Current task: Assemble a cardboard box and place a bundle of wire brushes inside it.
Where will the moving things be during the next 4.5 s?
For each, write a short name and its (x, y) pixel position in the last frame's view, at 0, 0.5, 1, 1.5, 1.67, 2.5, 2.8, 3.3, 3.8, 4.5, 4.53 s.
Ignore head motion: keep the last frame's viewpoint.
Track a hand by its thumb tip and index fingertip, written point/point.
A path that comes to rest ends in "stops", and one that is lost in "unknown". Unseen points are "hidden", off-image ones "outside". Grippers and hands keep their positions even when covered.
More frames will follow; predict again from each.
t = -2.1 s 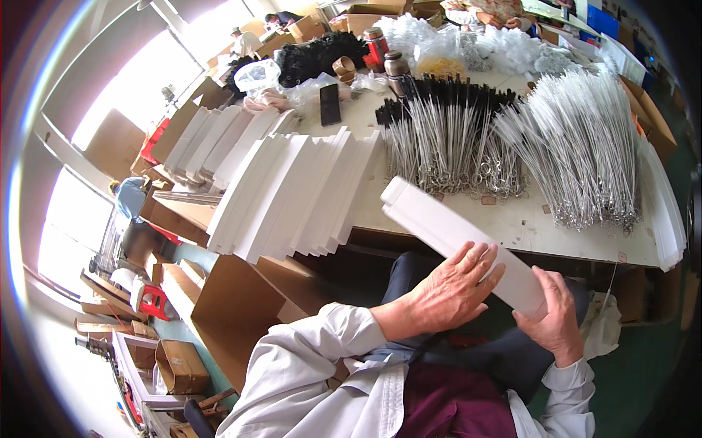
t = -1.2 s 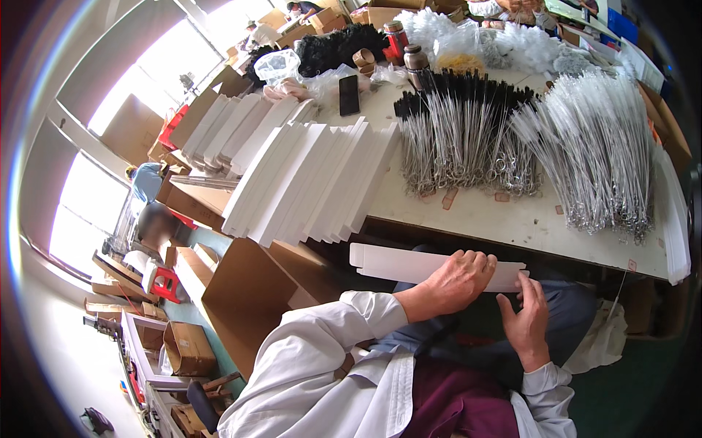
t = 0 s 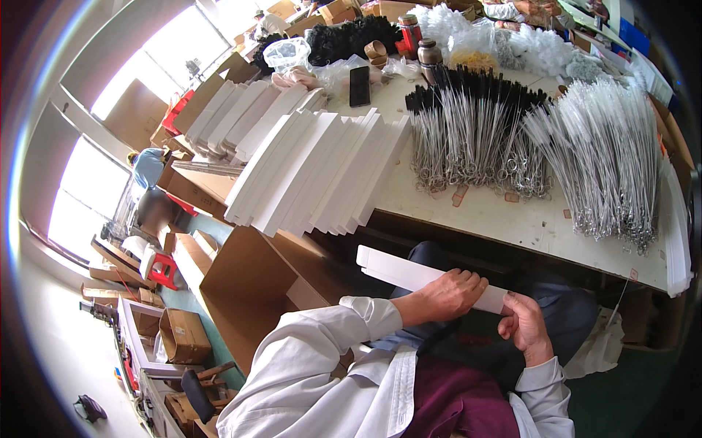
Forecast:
long white cardboard box: (437, 283) (440, 282) (449, 282) (464, 275) (457, 267) (476, 277) (479, 272) (488, 221) (494, 212) (495, 227) (497, 227)
left hand: (469, 301)/(483, 278) (476, 305)/(488, 282) (469, 304)/(480, 279) (468, 296)/(478, 266) (460, 284)/(462, 256) (456, 289)/(472, 256) (460, 286)/(474, 252) (478, 234)/(486, 205) (488, 227)/(492, 198) (493, 253)/(495, 215) (493, 252)/(496, 215)
right hand: (509, 296)/(498, 300) (485, 311)/(500, 277) (487, 311)/(498, 276) (498, 303)/(506, 270) (502, 295)/(508, 269) (496, 304)/(511, 264) (499, 297)/(510, 260) (516, 243)/(516, 214) (521, 231)/(519, 206) (500, 259)/(511, 217) (497, 259)/(508, 217)

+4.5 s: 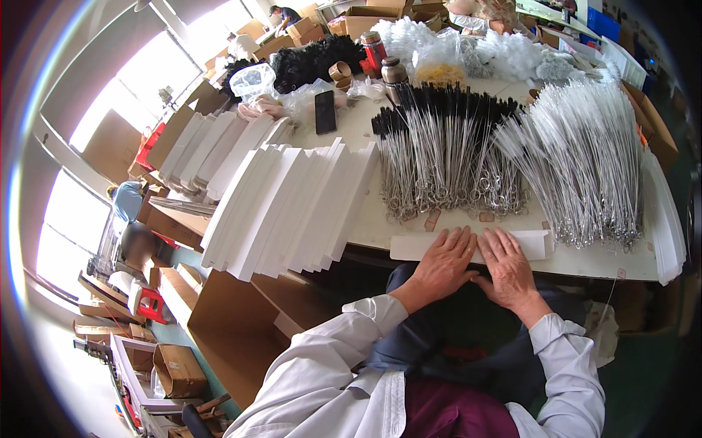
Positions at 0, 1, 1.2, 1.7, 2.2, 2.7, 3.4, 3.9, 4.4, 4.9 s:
long white cardboard box: (474, 246) (445, 288) (458, 303) (450, 298) (450, 311) (444, 319) (454, 327) (456, 332) (451, 336) (448, 340)
left hand: (472, 272)/(472, 235) (435, 303)/(439, 274) (459, 318)/(457, 289) (450, 318)/(445, 285) (450, 329)/(449, 295) (455, 334)/(451, 304) (462, 334)/(453, 309) (464, 343)/(455, 312) (460, 343)/(452, 323) (456, 347)/(451, 324)
right hand: (477, 277)/(484, 236) (511, 286)/(505, 271) (484, 304)/(479, 286) (481, 308)/(495, 287) (473, 317)/(479, 300) (454, 325)/(453, 330) (463, 324)/(461, 311) (457, 324)/(457, 320) (461, 326)/(459, 326) (458, 327)/(457, 330)

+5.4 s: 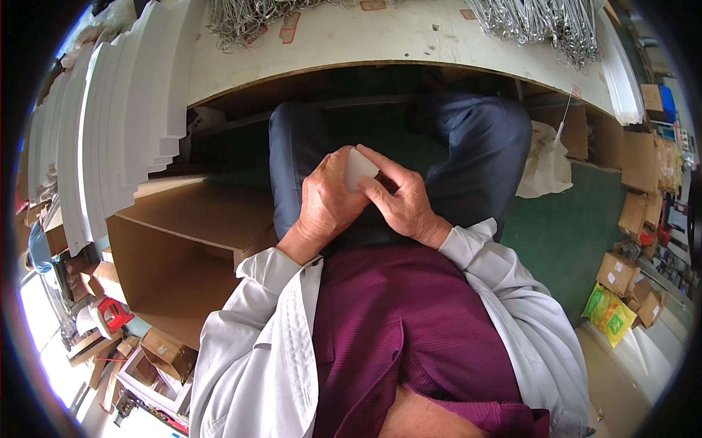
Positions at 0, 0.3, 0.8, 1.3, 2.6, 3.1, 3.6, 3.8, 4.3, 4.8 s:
long white cardboard box: (358, 172) (357, 174) (339, 137) (328, 50) (298, 50) (333, 41) stops
bunch of black-bristled wire brushes: hidden hidden hidden hidden outside hidden outside outside (580, 45) (559, 52)
left hand: (367, 177)/(351, 148) (364, 176)/(355, 154) (335, 169)/(322, 127) (325, 74)/(319, 33) outside unknown
right hand: (359, 182)/(359, 149) (361, 177)/(357, 152) (428, 90)/(423, 75) (441, 48)/(448, 33) (364, 27)/(367, 16) (256, 3)/outside outside outside (564, 48)/(535, 30) (540, 77)/(517, 72)

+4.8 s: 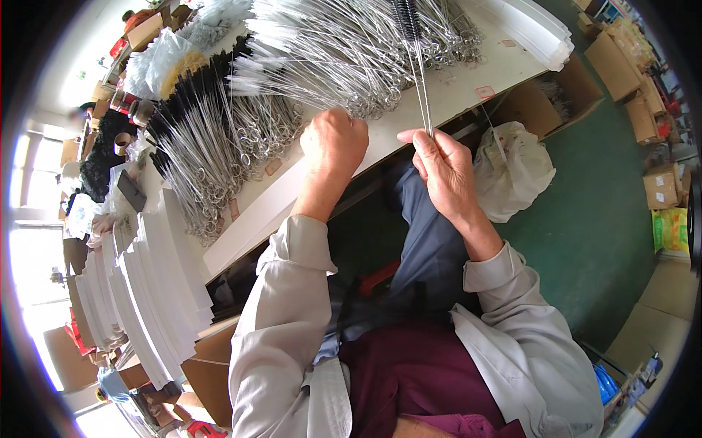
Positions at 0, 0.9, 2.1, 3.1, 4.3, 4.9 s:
bunch of black-bristled wire brushes: (421, 88) (382, 68) (250, 95) (276, 205) (290, 233) (344, 190)
bunch of white-bristled wire brushes: (302, 91) (267, 90) (205, 202) (284, 247) (295, 245) (349, 202)
left hand: (357, 122)/(343, 128) (313, 116)/(309, 121) (74, 186)/(93, 169) (190, 221)/(196, 220) (209, 241)/(210, 240) (267, 242)/(233, 214)
right hand: (418, 134)/(401, 142) (388, 119)/(373, 132) (290, 128)/(280, 139) (311, 240)/(304, 241) (325, 262)/(332, 270) (369, 232)/(373, 243)

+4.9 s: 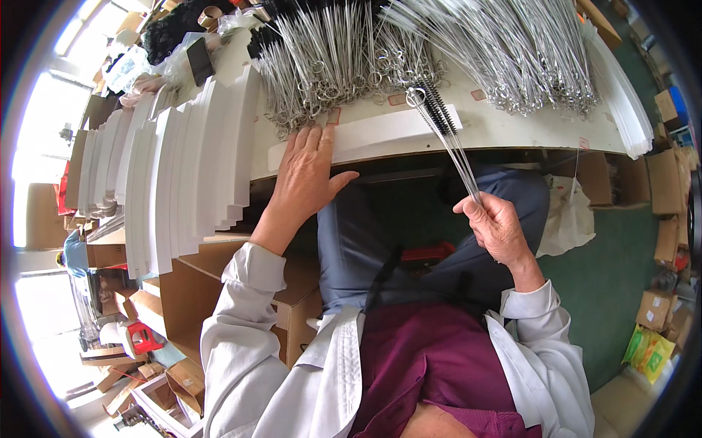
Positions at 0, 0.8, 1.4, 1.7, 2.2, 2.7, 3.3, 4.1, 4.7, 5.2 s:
long white cardboard box: (365, 136) (245, 113) (243, 130) (257, 126) (296, 151) (308, 166) (355, 239) (397, 243) (402, 247) (403, 252)
bunch of black-bristled wire brushes: (458, 155) (389, 192) (384, 209) (390, 210) (391, 199) hidden hidden (423, 216) (423, 222) hidden
bunch of white-bristled wire brushes: (457, 168) (392, 206) (390, 220) (397, 225) (403, 209) hidden hidden (426, 223) (426, 229) hidden
left hand: (347, 167)/(330, 122) (257, 105)/(276, 97) (247, 116)/(271, 103) (275, 122)/(298, 111) (310, 142)/(328, 139) (344, 161)/(369, 155) (393, 249)/(402, 202) (399, 258)/(395, 218) (397, 260)/(395, 221) (400, 264)/(398, 226)
right hand: (466, 202)/(457, 215) (438, 243)/(430, 267) (427, 247)/(425, 274) (429, 242)/(430, 273) (406, 222)/(410, 216) (427, 168)/(404, 181) (413, 202)/(419, 207) (437, 208)/(427, 203) (436, 215)/(442, 215) (421, 229)/(428, 219)

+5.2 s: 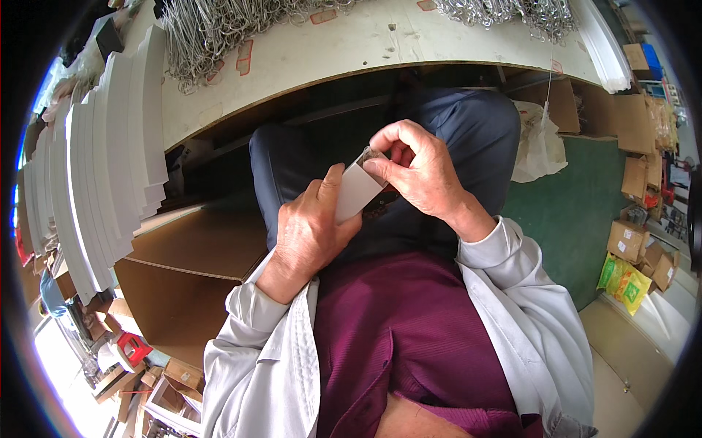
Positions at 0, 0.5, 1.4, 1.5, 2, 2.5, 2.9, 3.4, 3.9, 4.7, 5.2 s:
long white cardboard box: (350, 195) (352, 194) (351, 194) (355, 195) (351, 197) (357, 196) (357, 198) (350, 199) (346, 195) (142, 171) (62, 214)
left hand: (350, 209)/(339, 164) (357, 210)/(343, 166) (366, 208)/(353, 157) (367, 210)/(358, 162) (367, 205)/(346, 163) (365, 207)/(348, 169) (365, 207)/(347, 171) (365, 209)/(343, 172) (359, 202)/(339, 168) (156, 227)/(135, 214) (84, 218)/(68, 210)
right hand: (369, 165)/(376, 151) (369, 161)/(373, 148) (379, 177)/(372, 160) (377, 180)/(372, 165) (363, 184)/(363, 176) (366, 177)/(370, 181) (365, 179)/(370, 184) (358, 186)/(360, 179) (352, 199)/(348, 171) (350, 48)/(359, 23) (352, 51)/(352, 27)

